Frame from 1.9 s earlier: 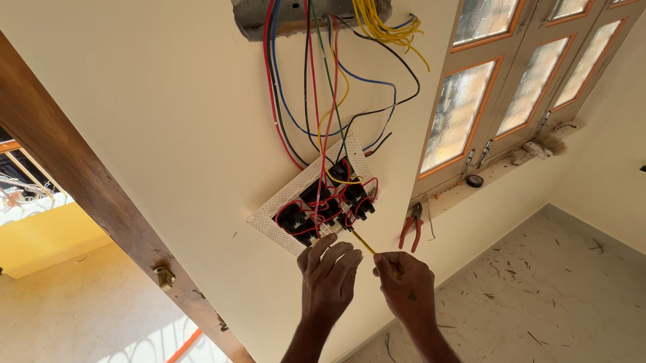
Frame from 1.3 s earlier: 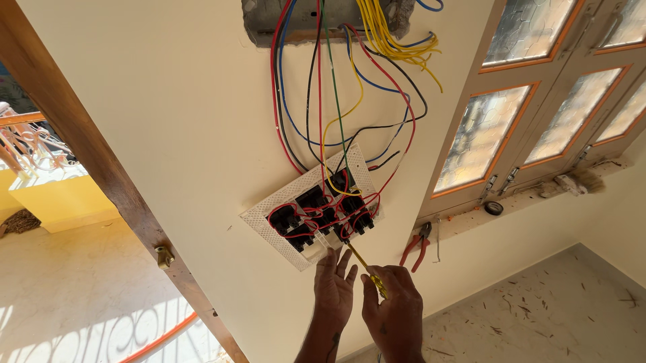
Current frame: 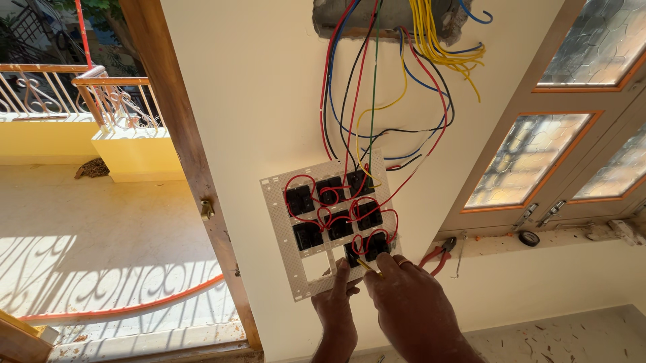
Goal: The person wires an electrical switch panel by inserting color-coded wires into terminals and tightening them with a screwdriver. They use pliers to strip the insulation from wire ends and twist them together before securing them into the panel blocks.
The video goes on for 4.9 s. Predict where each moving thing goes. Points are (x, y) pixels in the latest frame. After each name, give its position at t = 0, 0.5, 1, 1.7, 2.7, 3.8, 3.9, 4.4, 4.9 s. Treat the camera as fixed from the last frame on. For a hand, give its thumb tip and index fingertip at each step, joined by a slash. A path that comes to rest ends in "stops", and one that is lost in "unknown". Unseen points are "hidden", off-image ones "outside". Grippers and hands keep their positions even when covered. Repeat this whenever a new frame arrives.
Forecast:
white switch panel with black modules: (331, 222) (335, 220) (338, 220) (337, 220) (339, 207) (341, 198) (341, 198) (343, 200) (346, 205)
yellow screwdriver: (369, 268) (371, 269) (396, 273) (357, 225) (338, 246) (331, 254) (330, 261) (350, 254) (363, 245)
long red wire: (444, 126) (444, 126) (444, 126) (444, 126) (414, 128) (416, 128) (412, 129) (359, 128) (373, 135)
left hand: (345, 266)/(348, 264) (345, 262)/(347, 266) (348, 263)/(354, 265) (351, 262)/(355, 263) (344, 252)/(356, 265) (336, 241)/(339, 222) (337, 242)/(342, 232) (275, 207)/(285, 198) (294, 213)/(302, 215)
right hand: (367, 279)/(373, 281) (381, 287)/(396, 290) (394, 279)/(404, 263) (367, 235)/(363, 216) (334, 247)/(335, 240) (327, 253)/(327, 238) (317, 259)/(321, 245) (347, 265)/(352, 252) (364, 249)/(372, 239)

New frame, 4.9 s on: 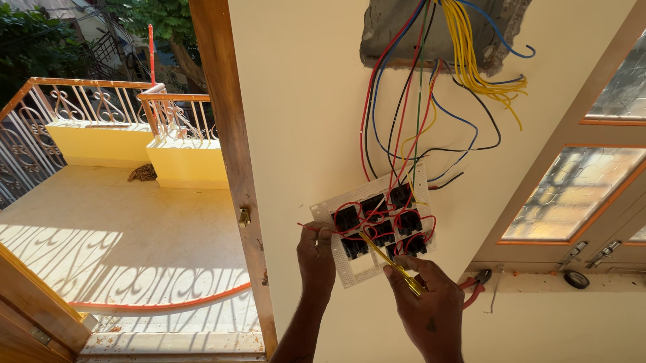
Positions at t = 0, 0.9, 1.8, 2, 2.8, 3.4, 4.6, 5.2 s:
white switch panel with black modules: (376, 224) (384, 237) (381, 239) (384, 242) (388, 245) stops
yellow screwdriver: (392, 264) (381, 249) (421, 285) (420, 291) (420, 302) (411, 298) (430, 287) (427, 281)
left hand: (325, 227)/(332, 230) (336, 236)/(337, 250) (328, 233)/(333, 237) (327, 232)/(333, 236) (325, 235)/(334, 237) (328, 239)/(336, 239) stops
right hand: (393, 268)/(401, 260) (380, 269)/(389, 259) (412, 285)/(429, 278) (412, 296)/(429, 288) (414, 305)/(425, 295) (408, 300)/(419, 292) (426, 290)/(437, 285) (423, 282)/(433, 281)

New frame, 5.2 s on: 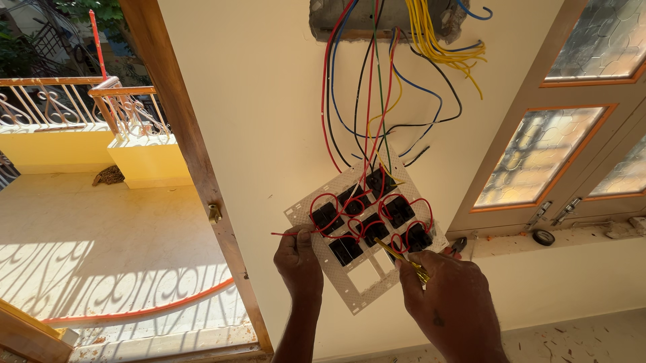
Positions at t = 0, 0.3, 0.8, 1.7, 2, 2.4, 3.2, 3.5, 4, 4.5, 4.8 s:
yellow screwdriver: (404, 259) (384, 242) (392, 249) (398, 245) (381, 245) (390, 244) (392, 240) (393, 240) (385, 238) (375, 235) (375, 234)
left hand: (303, 230)/(313, 231) (303, 229)/(312, 231) (302, 225)/(311, 226) (304, 226)/(312, 225) (305, 225)/(314, 225) (304, 224)/(312, 223) (305, 223)/(313, 222) (303, 222)/(312, 221) (302, 220)/(311, 220) stops
right hand: (399, 261)/(409, 259) (391, 253)/(400, 249) (396, 255)/(412, 262) (409, 254)/(428, 258) (412, 277)/(413, 268) (402, 257)/(412, 254) (401, 247)/(422, 257) (394, 248)/(411, 249) (392, 249)/(411, 254) (388, 247)/(405, 245) (386, 242)/(402, 248)

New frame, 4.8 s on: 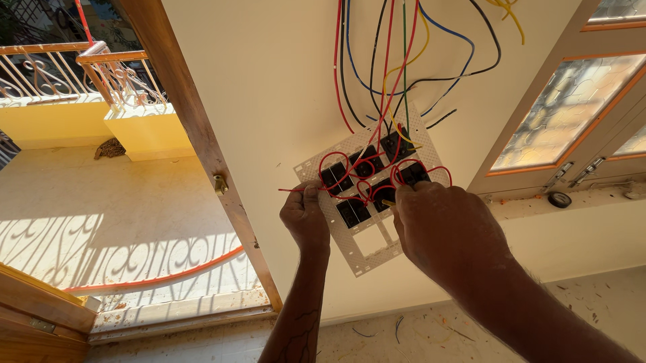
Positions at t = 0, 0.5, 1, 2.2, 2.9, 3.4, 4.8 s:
white switch panel with black modules: (373, 190) (374, 189) (377, 193) (372, 186) (389, 186) (368, 188) (367, 174)
yellow screwdriver: (391, 204) (404, 208) (376, 195) (402, 212) (416, 205) (381, 214) (383, 210)
long red wire: (391, 96) (392, 98) (400, 91) (414, 89) stops
short red jumper wire: hidden hidden hidden (372, 187) (380, 216) (361, 222) (358, 215)
left hand: (310, 187)/(320, 185) (311, 187)/(319, 185) (314, 190)/(323, 187) (371, 221)/(372, 197) (401, 241)/(371, 231) (378, 238)/(350, 237) (375, 214)/(371, 209)
right hand: (403, 211)/(419, 218) (420, 226)/(435, 227) (396, 200)/(386, 182) (374, 220)/(371, 198) (393, 208)/(398, 216) (359, 230)/(380, 233) (384, 210)/(390, 196)

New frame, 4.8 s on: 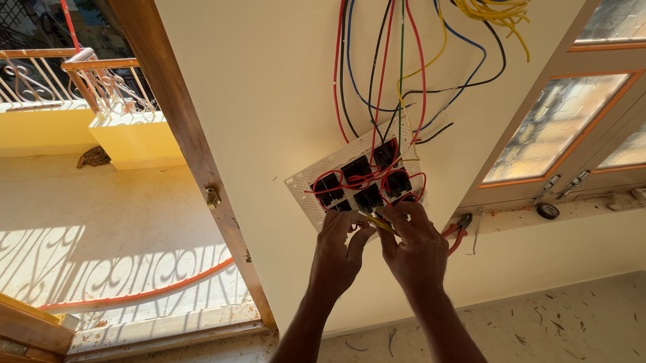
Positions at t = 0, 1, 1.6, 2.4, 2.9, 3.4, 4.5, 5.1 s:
yellow screwdriver: (380, 223) (452, 250) (377, 250) (314, 240) (305, 218) (305, 182) (353, 233) (354, 236)
red-handled pliers: (457, 231) (457, 231) (457, 231) (456, 241) (431, 287) (370, 293) (367, 265) (372, 250)
short red jumper wire: (353, 228) (316, 204) (317, 219) (327, 216) (336, 214) (350, 208) (354, 225) (353, 225)
left hand: (372, 228)/(367, 222) (351, 216)/(348, 216) (388, 259)/(391, 264) (341, 225)/(327, 223) (330, 209)/(325, 212) (339, 174)/(342, 198) (335, 228)/(339, 225) (345, 230)/(343, 227)
right hand: (380, 223)/(386, 209) (456, 227)/(439, 231) (379, 269)/(378, 247) (440, 239)/(448, 241) (408, 299)/(403, 277) (371, 306)/(364, 291) (362, 282)/(356, 265) (366, 269)/(367, 254)

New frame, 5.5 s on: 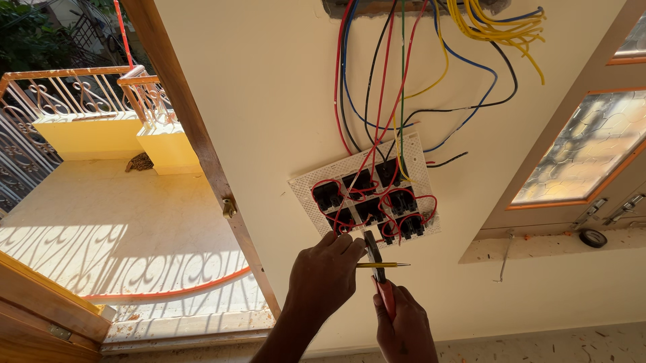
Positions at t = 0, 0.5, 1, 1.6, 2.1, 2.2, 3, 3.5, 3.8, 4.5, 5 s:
yellow screwdriver: (371, 265) (374, 269) (378, 269) (373, 268) (364, 278) (361, 275) (365, 267) (358, 273) (363, 268) (328, 268) (358, 245)
red-handled pliers: (380, 274) (383, 274) (388, 273) (390, 272) (387, 272) (391, 268) (473, 276) (483, 257) (474, 256) stops
short red jumper wire: (337, 224) (342, 224) (344, 225) (346, 227) (344, 226) (343, 226) (359, 232) (336, 230) (336, 231) (329, 230) (342, 222)
left hand: (354, 259)/(357, 250) (366, 257)/(363, 257) (368, 260)/(364, 260) (367, 260)/(359, 263) (365, 261)/(349, 264) (373, 254)/(349, 264) (382, 257)/(358, 239) (375, 250)/(375, 240) (379, 247)/(379, 239) (350, 245)/(347, 243) (365, 241)/(366, 235)
right hand: (380, 296)/(380, 285) (383, 292)/(384, 289) (387, 292)/(392, 284) (391, 289)/(391, 280) (382, 290)/(389, 292) (397, 280)/(398, 280) (449, 274)/(449, 269) (453, 268)/(499, 261) (435, 265)/(492, 254) (385, 243)/(389, 227) (374, 265)/(370, 251)

